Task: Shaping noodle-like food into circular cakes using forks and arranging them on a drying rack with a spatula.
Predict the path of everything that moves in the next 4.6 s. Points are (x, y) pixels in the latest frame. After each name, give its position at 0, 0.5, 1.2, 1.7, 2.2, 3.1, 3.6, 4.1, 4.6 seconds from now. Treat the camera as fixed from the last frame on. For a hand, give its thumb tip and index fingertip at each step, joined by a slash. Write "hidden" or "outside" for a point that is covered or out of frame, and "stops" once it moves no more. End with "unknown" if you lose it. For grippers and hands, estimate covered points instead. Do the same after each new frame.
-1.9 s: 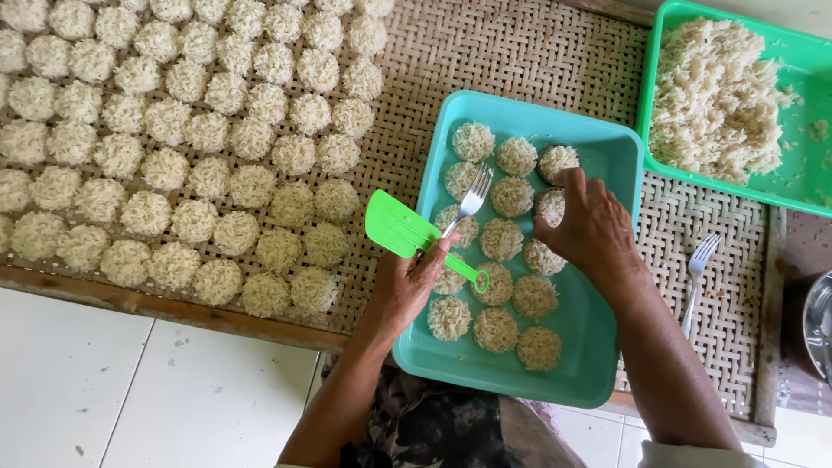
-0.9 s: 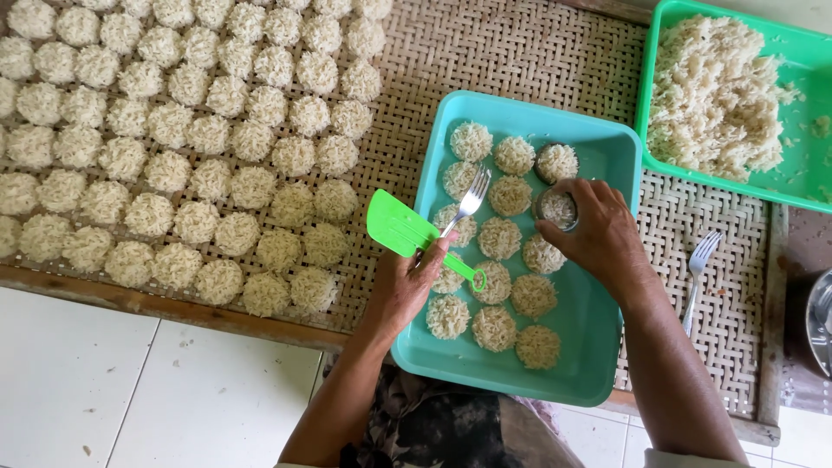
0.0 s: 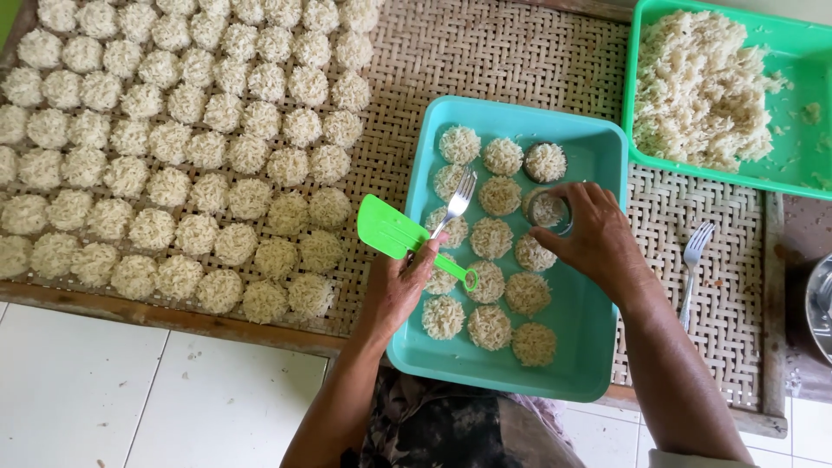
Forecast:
green plastic spatula: (406, 238) (403, 238) (403, 247) (404, 254) (408, 251) (405, 249) (388, 251) (414, 251) (410, 247)
metal fork: (454, 208) (451, 208) (450, 220) (457, 225) (458, 221) (455, 218) (442, 218) (462, 221) (461, 217)
metal ring mold: (549, 209) (549, 210) (686, 219) hidden hidden hidden hidden hidden hidden
metal ring mold: (545, 164) (545, 164) (545, 164) (545, 164) (548, 171) (550, 164) (756, 214) (577, 164) (569, 163)
left hand: (433, 243)/(441, 234) (432, 242)/(440, 230) (434, 254)/(448, 247) (436, 262)/(450, 254) (437, 257)/(447, 247) (433, 252)/(443, 240) (421, 259)/(437, 251) (439, 256)/(449, 245) (434, 255)/(444, 243)
right hand: (535, 233)/(554, 196) (534, 237)/(546, 201) (672, 245)/(707, 205) outside (535, 188)/(550, 147) (530, 180)/(559, 140) (743, 241)/(795, 182) (574, 180)/(567, 134) (562, 166)/(555, 149)

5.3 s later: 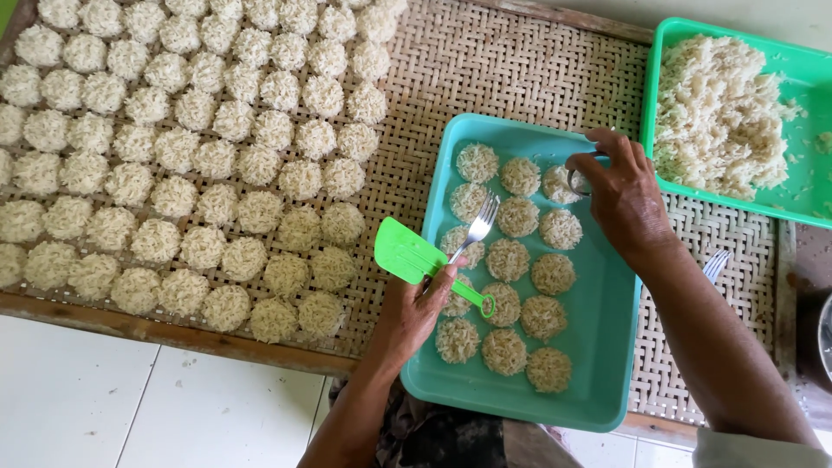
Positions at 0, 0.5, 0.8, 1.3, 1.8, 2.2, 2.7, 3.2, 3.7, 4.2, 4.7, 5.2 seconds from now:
green plastic spatula: (422, 261) (424, 261) (420, 259) (500, 239) (644, 189) (619, 184) (585, 170) (629, 184) (616, 196) (622, 204) (604, 202) (590, 185)
metal fork: (476, 233) (478, 233) (476, 232) (572, 210) (497, 202) (491, 207) (469, 216) (484, 211) (498, 214) (476, 206) (456, 162) (455, 162)
metal ring mold: (586, 174) (804, 220) hidden hidden hidden hidden hidden hidden hidden hidden hidden hidden
left hand: (448, 270)/(458, 261) (451, 270)/(461, 262) (451, 268)/(460, 265) (541, 256)/(541, 261) (467, 238)/(475, 217) (460, 238)/(465, 216) (452, 246)/(458, 219) (457, 246)/(462, 215) (464, 250)/(471, 216) (450, 236)/(455, 208) (433, 200)/(441, 177) (430, 203)/(433, 179)
right hand: (593, 167)/(576, 168) (769, 184)/(772, 173) unknown

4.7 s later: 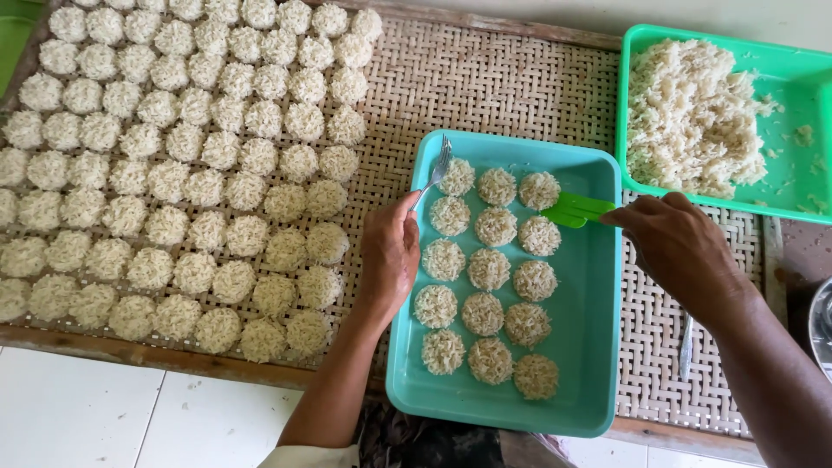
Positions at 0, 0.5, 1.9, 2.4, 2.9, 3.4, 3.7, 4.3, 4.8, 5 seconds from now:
green plastic spatula: (582, 209) (567, 194) (419, 17) outside (401, 13) (389, 5) (404, 11) (405, 23) (406, 30) (431, 3)
metal fork: (433, 178) (433, 179) (388, 25) (385, 21) outside (320, 10) (343, 41) (353, 42) stops
round noodle cake: (539, 190) (536, 179) (387, 9) (383, 18) stops
left hand: (414, 215)/(419, 194) (412, 219)/(414, 196) (367, 39)/(375, 36) (370, 37)/(374, 30) (324, 24)/(327, 12) (311, 44)/(313, 21) (324, 65)/(334, 53) (337, 69)/(346, 56) stops
right hand: (631, 235)/(608, 217) (593, 230)/(584, 206) (442, 31)/(428, 20) outside (444, 8)/(413, 1) (437, 0)/outside outside (463, 10)/(441, 5) (460, 23)/(442, 11) (478, 12)/outside

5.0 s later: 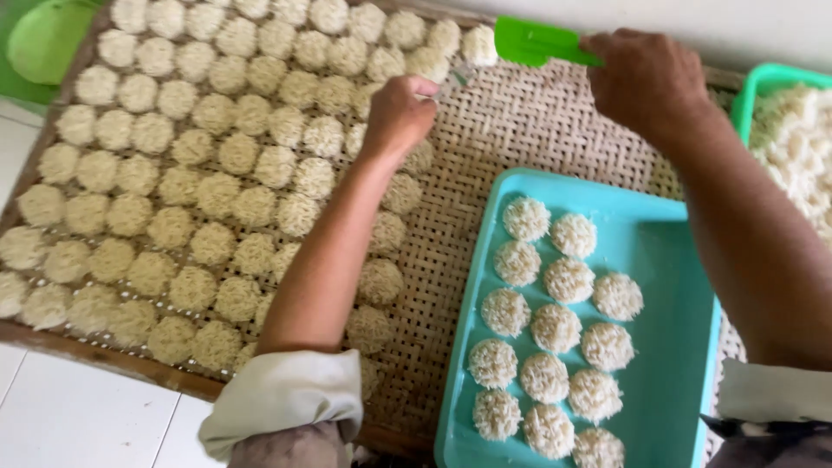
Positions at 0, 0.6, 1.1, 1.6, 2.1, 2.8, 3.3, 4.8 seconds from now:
green plastic spatula: (543, 43) (673, 261) (620, 256) (664, 253) (661, 279) (700, 258) (670, 274) (663, 284)
metal fork: (447, 86) (521, 195) (521, 189) (531, 200) (540, 207) (564, 249) (566, 247) (569, 233)
round noodle cake: (573, 235) (573, 235) (573, 235) (613, 245) (627, 258) (627, 258) (627, 258) (626, 244)
left hand: (424, 113)/(436, 96) (491, 220)/(498, 196) (493, 220)/(499, 196) (499, 227)/(507, 207) (503, 233)/(514, 211) (527, 264)/(540, 243) (533, 265)/(546, 242) (535, 251)/(544, 231)
right hand: (601, 62)/(589, 40) (730, 284)/(727, 263) (668, 285)/(661, 259) (719, 271)/(713, 251) (753, 303)/(721, 282) (782, 268)/(775, 265) (739, 267)/(724, 260) (728, 340)/(697, 304)

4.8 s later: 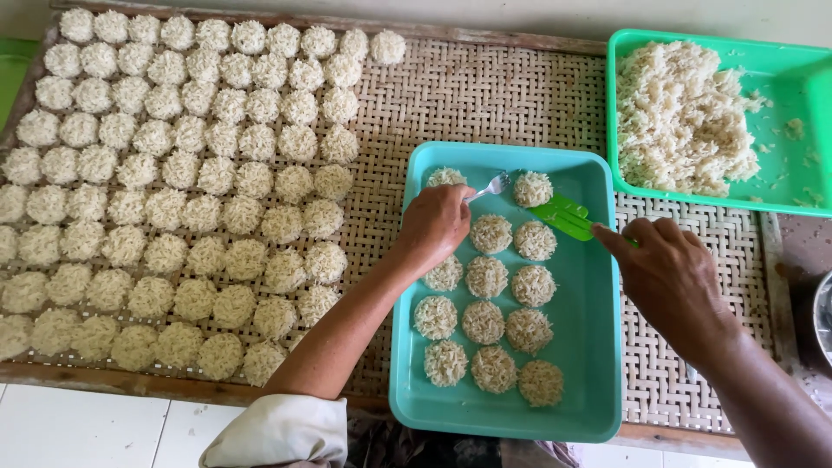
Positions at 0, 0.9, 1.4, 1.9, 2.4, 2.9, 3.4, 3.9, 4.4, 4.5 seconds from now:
green plastic spatula: (569, 218) (464, 99) (395, 76) (412, 63) (411, 71) (388, 67) (412, 42) (408, 43) (366, 41) (362, 47)
metal fork: (486, 190) (377, 99) (326, 82) (369, 80) (329, 68) (332, 97) (334, 86) (338, 93) stops
round noodle cake: (532, 189) (429, 78) (369, 71) (375, 72) stops
left hand: (459, 211)/(466, 193) (354, 129)/(369, 111) (316, 106)/(322, 91) (352, 102)/(357, 87) (311, 102)/(318, 82) (317, 122)/(326, 113) (322, 114)/(324, 101) (325, 119)/(329, 99) (323, 121)/(335, 125) (325, 121)/(337, 127)
right hand: (629, 254)/(598, 229) (510, 120)/(489, 105) (435, 74)/(419, 70) (461, 49)/(435, 50) (471, 57)/(443, 63) (439, 54)/(420, 59) (460, 35)/(445, 40) (452, 37)/(444, 46) (410, 17)/(391, 17) (400, 26)/(384, 24)

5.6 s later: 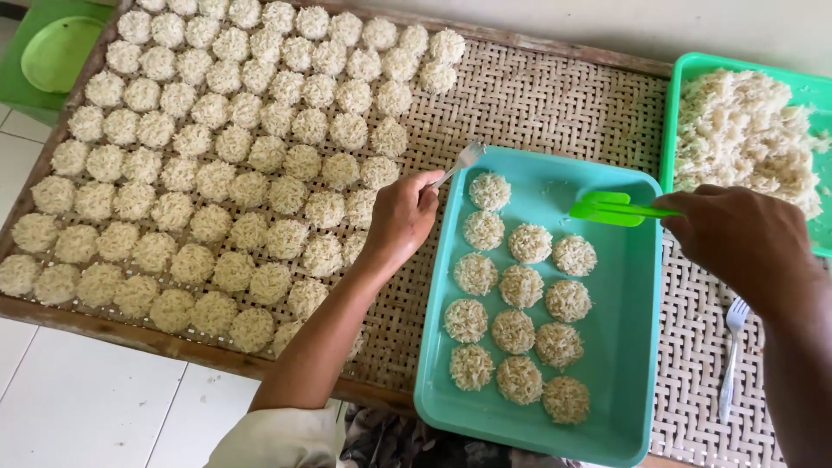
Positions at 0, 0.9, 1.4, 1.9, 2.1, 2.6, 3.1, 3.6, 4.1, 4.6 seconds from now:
green plastic spatula: (615, 209) (537, 203) (537, 171) (466, 103) (467, 101) (486, 83) (470, 101) (455, 107) (434, 94) (428, 87)
metal fork: (459, 162) (469, 163) (423, 125) (418, 104) (425, 109) (421, 100) (385, 96) (373, 98) (363, 97) (360, 100)
round noodle cake: (489, 191) (489, 191) (497, 157) (422, 100) stops
left hand: (433, 196)/(437, 175) (452, 197)/(453, 171) (398, 162)/(402, 139) (392, 129)/(401, 108) (401, 128)/(412, 109) (398, 125)/(408, 111) (369, 121)/(376, 103) (359, 125)/(365, 107) (352, 125)/(355, 106) (346, 128)/(351, 111)
right hand: (672, 216)/(664, 205) (579, 222)/(565, 198) (581, 193)/(566, 170) (499, 105)/(488, 91) (502, 102)/(488, 90) (537, 80)/(527, 69) (517, 70)/(512, 77) (504, 90)/(496, 91) (480, 81)/(470, 70) (461, 57)/(458, 63)

